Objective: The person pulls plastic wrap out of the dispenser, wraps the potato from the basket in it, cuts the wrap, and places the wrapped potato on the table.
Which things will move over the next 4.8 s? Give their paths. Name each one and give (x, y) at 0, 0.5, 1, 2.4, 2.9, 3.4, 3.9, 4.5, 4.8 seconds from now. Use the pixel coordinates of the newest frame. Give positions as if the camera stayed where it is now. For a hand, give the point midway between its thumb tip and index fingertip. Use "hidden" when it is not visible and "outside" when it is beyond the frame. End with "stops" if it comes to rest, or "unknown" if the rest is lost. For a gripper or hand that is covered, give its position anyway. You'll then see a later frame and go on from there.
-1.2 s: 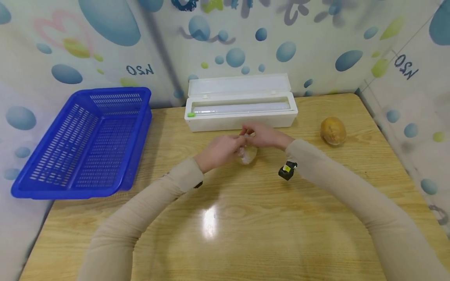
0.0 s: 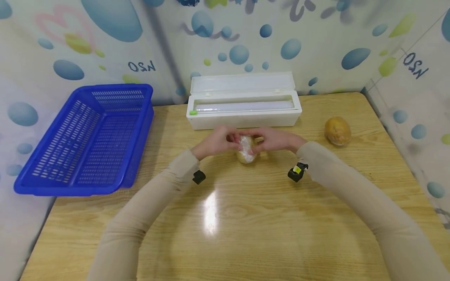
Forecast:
left hand: (237, 147) (237, 146) (232, 146) (241, 149) (241, 156) (240, 154) (242, 156) stops

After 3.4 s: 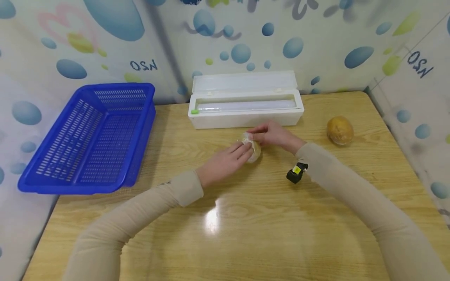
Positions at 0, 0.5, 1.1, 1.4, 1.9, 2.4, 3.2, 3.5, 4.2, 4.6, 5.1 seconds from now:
yellowish potato in plastic wrap: (252, 151) (253, 151) (250, 152) (251, 151) (252, 150) (253, 149) (254, 147) (251, 141) (244, 145) stops
left hand: (241, 154) (244, 156) (241, 159) (243, 157) (244, 154) (246, 147) (251, 145) (247, 136) (241, 142) (238, 146) (235, 143)
right hand: (245, 135) (247, 137) (243, 138) (244, 136) (247, 140) (244, 145) (251, 143) (253, 136) (247, 145) (244, 145) (243, 144)

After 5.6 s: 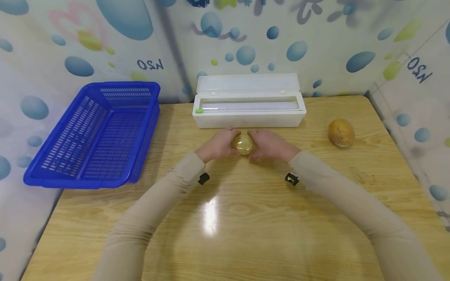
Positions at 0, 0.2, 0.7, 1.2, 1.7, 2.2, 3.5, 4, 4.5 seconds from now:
yellowish potato in plastic wrap: (244, 144) (243, 143) (238, 144) (242, 143) (244, 142) (245, 144) (249, 144) (300, 131) hidden
left hand: (236, 142) (235, 142) (232, 145) (235, 145) (236, 144) (235, 145) (236, 142) (226, 145) (230, 146)
right hand: (245, 147) (241, 144) (237, 145) (238, 145) (237, 145) (242, 145) (248, 145) (298, 136) (309, 131)

